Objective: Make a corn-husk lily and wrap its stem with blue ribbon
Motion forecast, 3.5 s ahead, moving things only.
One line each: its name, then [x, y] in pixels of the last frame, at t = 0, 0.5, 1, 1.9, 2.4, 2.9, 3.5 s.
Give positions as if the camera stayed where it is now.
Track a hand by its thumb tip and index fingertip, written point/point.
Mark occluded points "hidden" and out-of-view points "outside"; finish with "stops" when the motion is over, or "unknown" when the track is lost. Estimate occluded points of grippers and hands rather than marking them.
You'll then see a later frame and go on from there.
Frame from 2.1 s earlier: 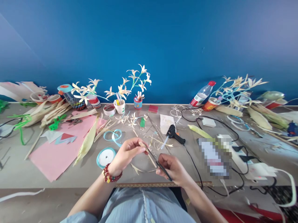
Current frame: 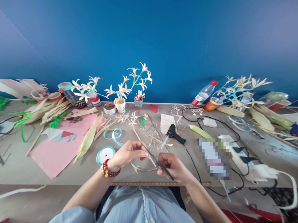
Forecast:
black-handled scissors: [158, 163] [158, 163] [158, 163] [155, 143] [165, 143] [167, 142] [152, 161]
small corn-husk petal piece: [145, 150] [146, 150] [146, 150] [148, 148] [150, 147] [149, 150] [145, 143]
left hand: [149, 154]/[146, 158] [150, 154]/[145, 158] [149, 154]/[145, 158] [151, 160]/[148, 160] [146, 144]/[146, 153] [148, 152]/[146, 154] [145, 145]/[142, 145]
right hand: [155, 172]/[164, 168] [154, 174]/[163, 168] [154, 173]/[164, 168] [148, 153]/[154, 147] [154, 149]/[159, 146] [154, 151]/[157, 144] [149, 170]/[153, 168]

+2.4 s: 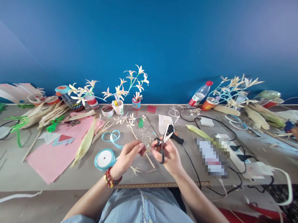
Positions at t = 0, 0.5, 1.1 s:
black-handled scissors: [162, 144] [164, 142] [150, 162]
small corn-husk petal piece: [148, 148] [147, 151] [143, 144]
left hand: [144, 145]/[144, 154] [146, 153]/[144, 155] [143, 146]/[140, 146]
right hand: [152, 150]/[157, 146] [152, 152]/[155, 145] [147, 172]/[151, 169]

